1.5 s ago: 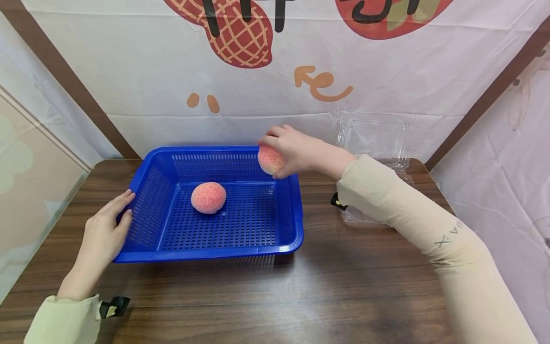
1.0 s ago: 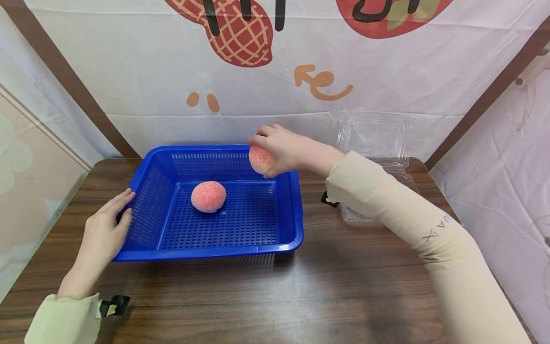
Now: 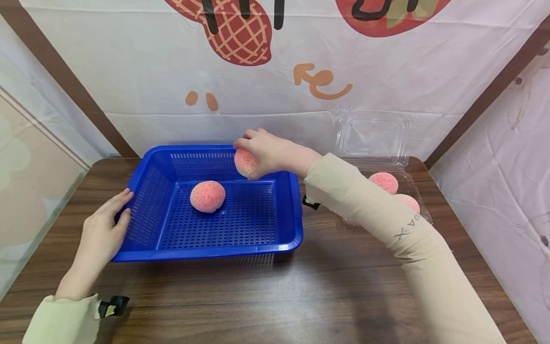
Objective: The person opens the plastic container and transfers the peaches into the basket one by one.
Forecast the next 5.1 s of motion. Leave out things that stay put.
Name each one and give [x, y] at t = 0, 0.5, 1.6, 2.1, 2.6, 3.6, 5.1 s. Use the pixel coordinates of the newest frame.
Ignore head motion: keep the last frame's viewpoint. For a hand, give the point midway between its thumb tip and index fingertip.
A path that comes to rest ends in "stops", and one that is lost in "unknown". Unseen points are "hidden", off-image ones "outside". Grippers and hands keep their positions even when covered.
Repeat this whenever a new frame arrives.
pink and cream peach: [248, 161] [244, 161] [241, 167] [242, 173] [240, 179] [244, 190] [244, 190]
right hand: [230, 163] [226, 163] [221, 167] [221, 171] [219, 176] [223, 190] [224, 180]

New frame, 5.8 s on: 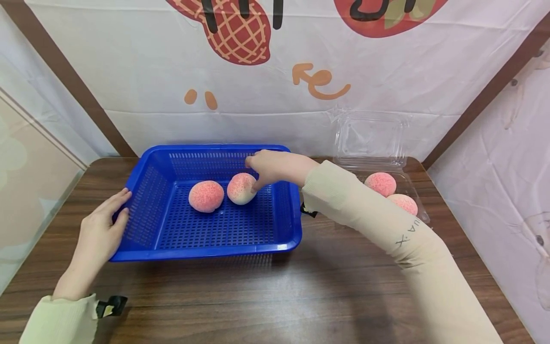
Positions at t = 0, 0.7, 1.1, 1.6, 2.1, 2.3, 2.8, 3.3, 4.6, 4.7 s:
right hand: [237, 179] [252, 177] [263, 174] [276, 170] [290, 170] [296, 168] [308, 168] [323, 167] [349, 176] [351, 176]

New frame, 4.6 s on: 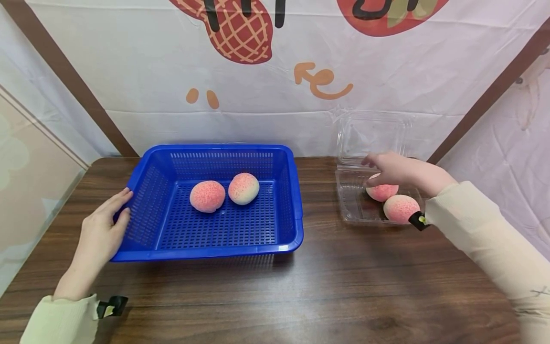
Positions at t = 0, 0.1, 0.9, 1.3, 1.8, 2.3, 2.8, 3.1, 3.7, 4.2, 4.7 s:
right hand: [352, 175] [353, 176] [364, 182] [367, 187] [373, 193] [377, 197] [382, 202] stops

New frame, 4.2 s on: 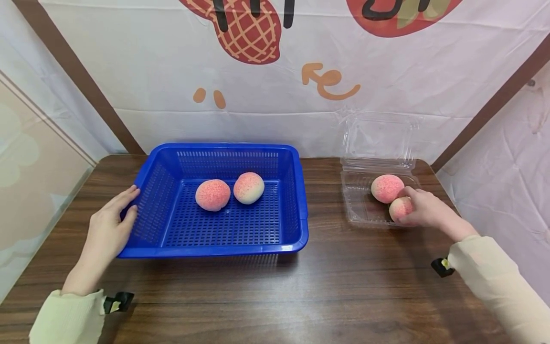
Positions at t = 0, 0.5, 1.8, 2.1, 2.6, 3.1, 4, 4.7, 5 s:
pink and cream peach: [406, 210] [407, 210] [412, 199] [413, 196] [409, 192] [404, 187] [393, 182] [386, 179] [382, 178]
right hand: [388, 208] [389, 207] [396, 198] [396, 195] [392, 191] [386, 186] [376, 180] [370, 179] [366, 177]

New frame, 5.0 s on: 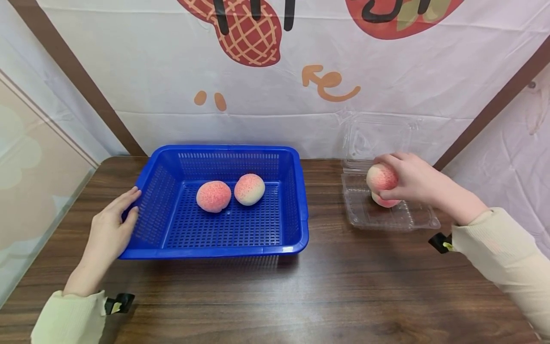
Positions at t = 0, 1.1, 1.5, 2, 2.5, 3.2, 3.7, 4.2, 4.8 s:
pink and cream peach: [382, 180] [371, 178] [365, 178] [356, 178] [347, 180] [333, 180] [324, 180] [314, 180] [301, 174]
right hand: [366, 179] [356, 177] [350, 179] [340, 178] [331, 179] [316, 181] [307, 180] [296, 181] [285, 175]

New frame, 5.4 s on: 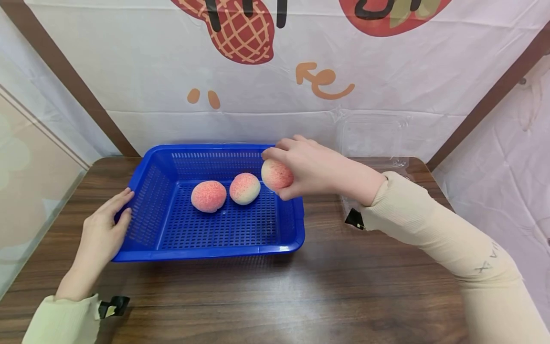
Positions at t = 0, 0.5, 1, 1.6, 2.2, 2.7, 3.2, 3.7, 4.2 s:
pink and cream peach: [278, 174] [258, 171] [244, 172] [229, 176] [218, 180] [214, 187] [208, 196] [206, 204] [203, 217]
right hand: [261, 176] [243, 174] [223, 176] [212, 177] [200, 182] [197, 190] [192, 196] [190, 206] [189, 219]

